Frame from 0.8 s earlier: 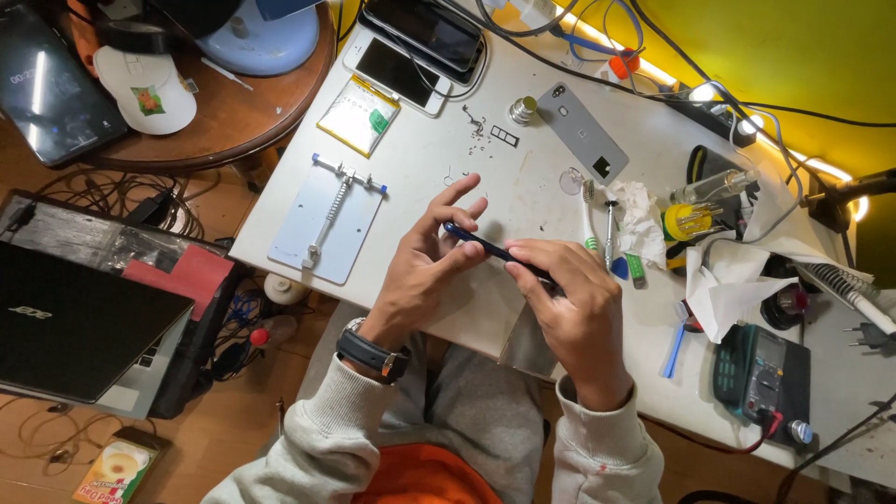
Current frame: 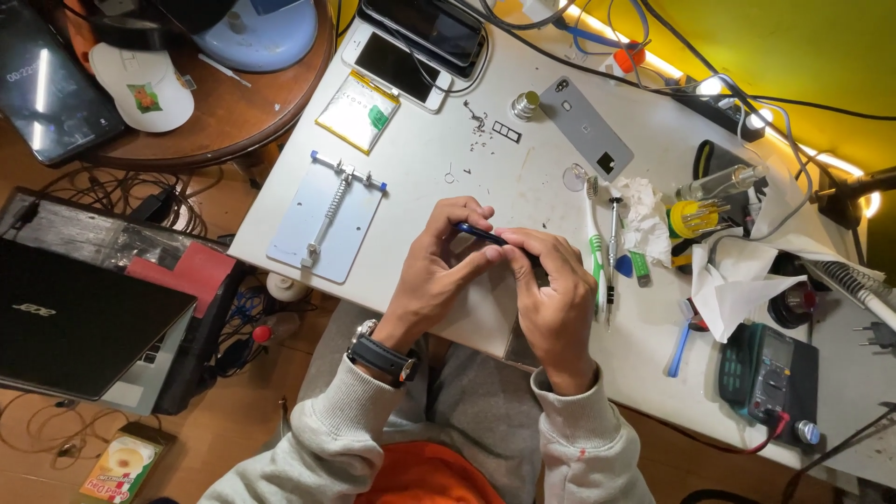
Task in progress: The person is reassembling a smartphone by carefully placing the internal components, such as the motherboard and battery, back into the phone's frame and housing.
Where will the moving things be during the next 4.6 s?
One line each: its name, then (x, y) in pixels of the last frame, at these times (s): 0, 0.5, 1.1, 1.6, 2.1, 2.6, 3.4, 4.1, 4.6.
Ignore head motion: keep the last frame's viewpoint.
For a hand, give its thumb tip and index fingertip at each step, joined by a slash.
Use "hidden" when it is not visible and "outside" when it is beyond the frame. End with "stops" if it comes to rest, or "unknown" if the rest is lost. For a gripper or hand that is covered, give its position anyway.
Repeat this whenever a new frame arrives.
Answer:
dark blue smartphone body: (497, 242) (496, 238) (497, 237) (499, 236) (502, 245) (509, 243) (515, 238) (505, 244) (514, 247)
silver metal phone back housing: (521, 340) (521, 340) (521, 340) (534, 300) (531, 294) (545, 289) (562, 272) (555, 241) (610, 244)
left hand: (496, 249)/(485, 224) (473, 228)/(479, 213) (469, 226)/(482, 217) (419, 211)/(438, 203) (420, 225)/(432, 218) (488, 246)/(460, 227) (466, 227)/(455, 221) (484, 249)/(492, 232) (487, 249)/(497, 230)
right hand: (504, 244)/(504, 239) (510, 241)/(503, 231) (496, 234)/(498, 231) (529, 249)/(541, 228) (530, 253)/(545, 247) (539, 258)/(562, 245) (567, 261)/(587, 231) (571, 248)/(592, 227) (636, 243)/(656, 232)

